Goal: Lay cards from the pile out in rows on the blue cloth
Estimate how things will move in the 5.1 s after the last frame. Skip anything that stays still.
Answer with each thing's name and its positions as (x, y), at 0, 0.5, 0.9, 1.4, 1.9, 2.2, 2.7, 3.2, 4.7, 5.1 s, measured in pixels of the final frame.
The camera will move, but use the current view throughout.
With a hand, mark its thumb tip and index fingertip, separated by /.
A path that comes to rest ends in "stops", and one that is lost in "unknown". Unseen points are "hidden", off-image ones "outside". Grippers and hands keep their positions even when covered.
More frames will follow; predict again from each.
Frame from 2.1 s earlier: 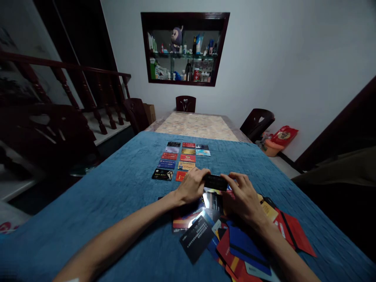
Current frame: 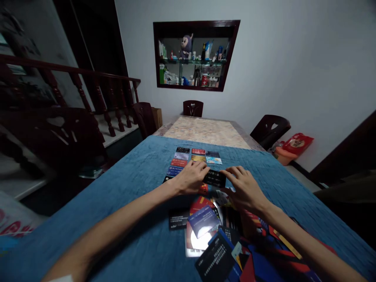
black card with white text: (214, 179) (197, 154) (188, 147) (185, 147) (184, 149) (184, 149) (184, 149) (184, 149) (182, 153) (182, 153)
left hand: (204, 183)/(209, 172) (188, 159)/(194, 151) (181, 151)/(185, 146) (178, 150)/(181, 148) (178, 151)/(181, 150) (177, 152)/(181, 151) (177, 152)/(181, 152) (177, 149)/(180, 149) (203, 220)/(204, 213) (205, 240)/(203, 220)
right hand: (222, 185)/(217, 170) (204, 161)/(199, 150) (194, 153)/(192, 146) (190, 151)/(188, 146) (190, 153)/(187, 150) (190, 153)/(187, 151) (190, 153)/(187, 151) (191, 153)/(187, 149) (212, 208)/(205, 205) (210, 224)/(200, 213)

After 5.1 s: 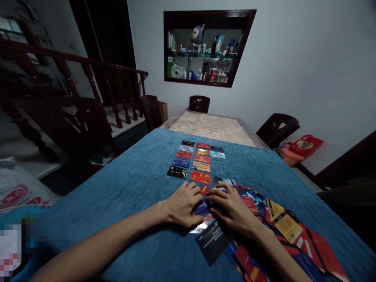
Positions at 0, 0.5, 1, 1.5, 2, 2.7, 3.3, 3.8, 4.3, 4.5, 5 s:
dark blue card: (203, 208) (203, 204) (203, 194) (203, 190) (204, 191) (204, 190) (205, 189) (205, 190) (204, 190) (202, 187) (186, 165)
left hand: (205, 221)/(204, 205) (199, 213)/(200, 205) (196, 195)/(198, 199) (192, 191)/(201, 187) (192, 189)/(200, 186) (192, 188)/(200, 184) (193, 191)/(202, 183) (193, 196)/(204, 179) (193, 195)/(202, 179) (190, 192)/(198, 177) (178, 169)/(184, 160)
right hand: (210, 208)/(202, 199) (209, 212)/(204, 201) (214, 198)/(206, 195) (215, 194)/(208, 188) (213, 196)/(208, 187) (213, 195)/(209, 184) (216, 195)/(209, 183) (216, 196)/(211, 182) (214, 197)/(210, 183) (211, 193)/(208, 180) (194, 172)/(191, 161)

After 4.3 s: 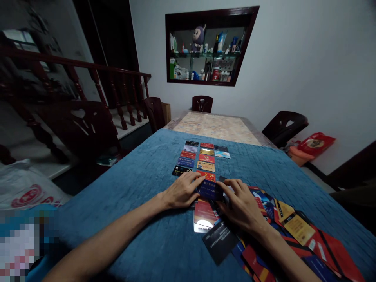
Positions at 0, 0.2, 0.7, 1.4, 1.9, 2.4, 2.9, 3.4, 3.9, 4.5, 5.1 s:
dark blue card: (210, 190) (207, 186) (191, 165) (186, 162) stops
left hand: (198, 194)/(207, 179) (196, 192)/(204, 177) (183, 169)/(189, 160) (178, 165)/(184, 161) (178, 165)/(184, 161) (179, 164)/(183, 163) (178, 165)/(183, 161) (178, 164)/(183, 162) (178, 163)/(183, 161) (181, 162)/(186, 160) (191, 206)/(193, 194)
right hand: (220, 197)/(216, 182) (217, 193)/(213, 179) (199, 172)/(196, 161) (191, 167)/(192, 162) (191, 167)/(192, 163) (190, 168)/(192, 163) (191, 167)/(192, 163) (192, 168)/(192, 162) (195, 166)/(195, 163) (206, 170)/(204, 171) (197, 186)/(193, 185)

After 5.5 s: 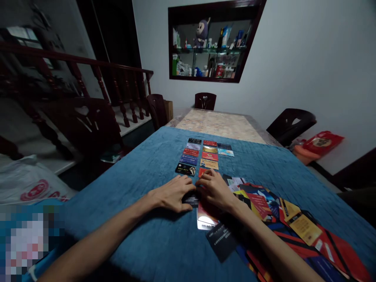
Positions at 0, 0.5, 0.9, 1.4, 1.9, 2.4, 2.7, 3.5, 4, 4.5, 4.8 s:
black card with white text: (190, 199) (186, 190) (184, 190) (186, 188) (189, 178) (189, 179) (190, 181) stops
left hand: (191, 209)/(194, 195) (181, 196)/(185, 186) (179, 197)/(185, 188) (179, 190)/(183, 191) (179, 179)/(183, 181) (178, 179)/(183, 180) (178, 179)/(183, 181) (188, 185)/(190, 181) (178, 184)/(179, 185) stops
right hand: (198, 187)/(195, 188) (194, 193)/(192, 189) (192, 199)/(190, 190) (193, 190)/(190, 189) (199, 182)/(193, 181) (200, 185)/(194, 181) (200, 185)/(197, 187) (197, 181)/(193, 180) (200, 190)/(195, 191) (202, 187)/(194, 185) (202, 187)/(192, 180)

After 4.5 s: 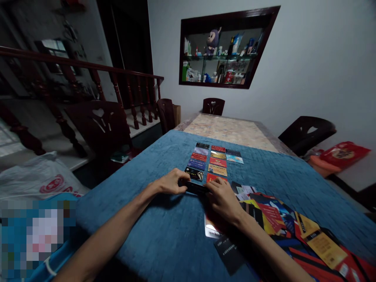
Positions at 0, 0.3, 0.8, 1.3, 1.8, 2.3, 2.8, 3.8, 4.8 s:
black card with white text: (197, 188) (198, 187) (198, 186) (199, 184) (203, 179) (206, 176) (209, 170) (206, 143) (204, 143)
left hand: (184, 188)/(186, 188) (184, 188)/(188, 188) (186, 184)/(189, 185) (188, 182)/(191, 182) (191, 179)/(196, 173) (195, 183)/(203, 167) (198, 176)/(207, 163) (199, 148)/(203, 142) (199, 146)/(200, 146)
right hand: (210, 193)/(202, 190) (210, 193)/(200, 185) (206, 194)/(202, 180) (207, 190)/(202, 177) (214, 184)/(207, 174) (216, 185)/(210, 170) (215, 180)/(212, 166) (211, 150)/(209, 144) (209, 148)/(207, 145)

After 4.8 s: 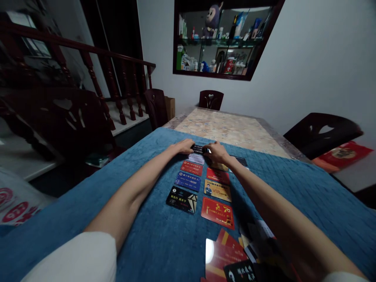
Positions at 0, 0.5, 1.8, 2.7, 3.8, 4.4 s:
black card with white text: outside outside outside outside outside (232, 266)
left hand: (192, 151)/(194, 150) (190, 152)/(194, 149) (196, 152)/(196, 154) (223, 209)/(224, 212) outside outside
right hand: (205, 154)/(203, 149) (204, 155)/(202, 149) (218, 158)/(217, 159) (276, 235)/(274, 235) outside outside

